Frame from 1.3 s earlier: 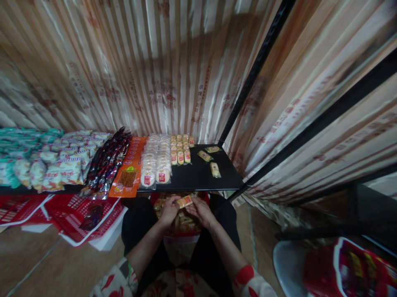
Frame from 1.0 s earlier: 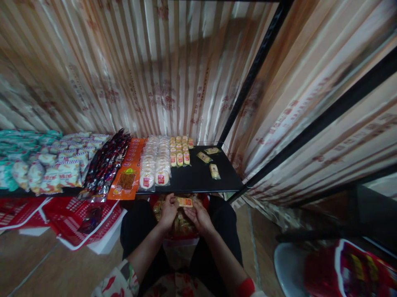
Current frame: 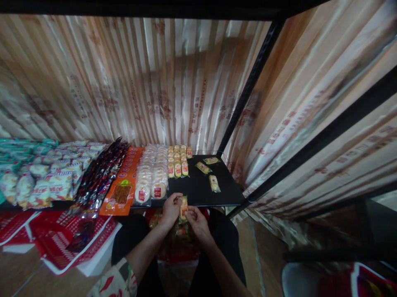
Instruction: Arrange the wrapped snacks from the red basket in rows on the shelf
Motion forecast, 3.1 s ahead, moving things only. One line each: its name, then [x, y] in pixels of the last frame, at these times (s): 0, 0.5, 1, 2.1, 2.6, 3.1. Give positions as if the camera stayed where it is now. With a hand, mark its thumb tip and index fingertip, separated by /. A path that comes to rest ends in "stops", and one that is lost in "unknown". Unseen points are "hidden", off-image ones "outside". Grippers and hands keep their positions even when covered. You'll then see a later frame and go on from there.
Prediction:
yellow wrapped snack with red label: [184, 210] [183, 194] [178, 182] [172, 173] [172, 173] [171, 177]
left hand: [180, 199]/[182, 196] [177, 193]/[179, 189] [178, 188]/[178, 183] [177, 182]/[177, 177] [176, 182]/[177, 177] [178, 189]/[180, 185]
right hand: [185, 211]/[185, 210] [183, 199]/[183, 197] [180, 186]/[179, 185] [176, 182]/[174, 177] [176, 183]/[174, 178] [180, 188]/[178, 183]

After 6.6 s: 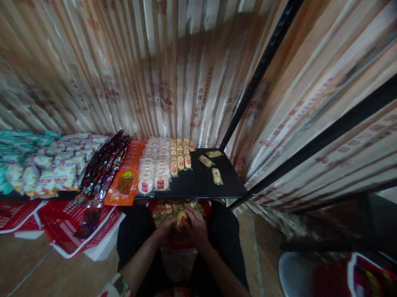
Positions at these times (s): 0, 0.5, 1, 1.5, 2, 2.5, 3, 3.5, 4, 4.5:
yellow wrapped snack with red label: [181, 218] [182, 226] [187, 212] [189, 193] [188, 184] [186, 174] [183, 169] stops
left hand: [180, 223]/[181, 226] [178, 226]/[175, 227] [184, 199]/[186, 212] [185, 193]/[186, 194] [183, 192]/[187, 187] [184, 182]/[186, 177] [183, 178]/[184, 172] [182, 177]/[184, 172] [180, 178]/[182, 173] [182, 181]/[186, 177]
right hand: [188, 223]/[183, 212] [186, 231]/[179, 221] [189, 217]/[187, 211] [191, 196]/[190, 192] [190, 188]/[190, 184] [188, 177]/[188, 174] [186, 173]/[187, 169] [185, 173]/[185, 168] [185, 175]/[185, 167] [187, 178]/[186, 169]

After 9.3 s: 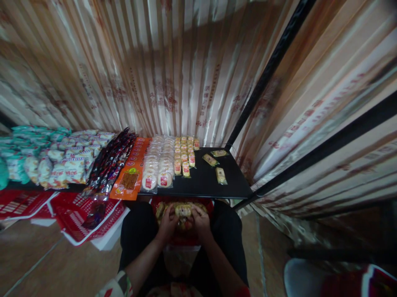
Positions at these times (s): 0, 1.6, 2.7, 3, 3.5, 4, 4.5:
yellow wrapped snack with red label: [183, 211] [188, 212] [195, 188] [199, 178] [198, 176] [197, 169] [194, 166]
left hand: [177, 216]/[173, 205] [184, 209]/[183, 204] [191, 193]/[192, 186] [195, 185]/[197, 181] [193, 182]/[195, 178] [190, 179]/[194, 175] [188, 178]/[190, 174]
right hand: [191, 207]/[189, 205] [196, 207]/[190, 210] [199, 189]/[198, 185] [201, 182]/[201, 178] [197, 178]/[200, 173] [195, 172]/[200, 166] [193, 169]/[197, 164]

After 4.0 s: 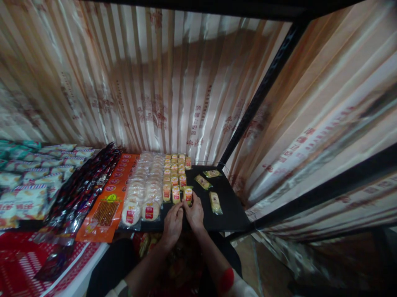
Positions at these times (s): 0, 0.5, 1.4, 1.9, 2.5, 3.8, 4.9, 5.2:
left hand: [180, 210]/[184, 204] [178, 208]/[180, 201] [178, 213]/[182, 205] [177, 211]/[182, 204] [178, 217]/[184, 214] unknown
right hand: [186, 199]/[191, 191] [184, 195]/[188, 188] [184, 196]/[186, 192] [184, 197]/[184, 194] [192, 202]/[192, 196] [175, 270]/[170, 262] [184, 248]/[189, 229] [174, 251]/[175, 240]

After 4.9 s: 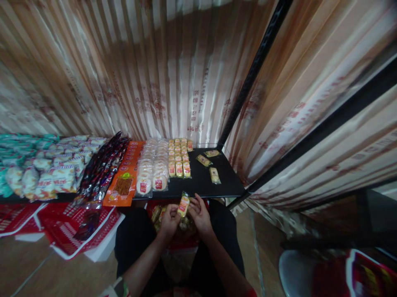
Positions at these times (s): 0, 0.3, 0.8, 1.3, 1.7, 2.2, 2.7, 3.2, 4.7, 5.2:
yellow wrapped snack with red label: [184, 205] [179, 202] [180, 195] [177, 181] [173, 176] stops
left hand: [181, 213]/[179, 210] [179, 210]/[176, 207] [173, 204]/[177, 200] [175, 193]/[177, 186] [174, 189]/[175, 183] [175, 187]/[174, 181] [176, 186]/[175, 181] [176, 188]/[175, 182] [173, 229]/[176, 222] [170, 232]/[172, 228]
right hand: [190, 207]/[193, 195] [182, 208]/[183, 202] [183, 200]/[183, 194] [180, 184]/[180, 179] [177, 181]/[177, 175] [177, 181]/[176, 175] [178, 182]/[175, 175] [178, 182]/[174, 174] [182, 227]/[178, 225] [178, 235]/[173, 226]

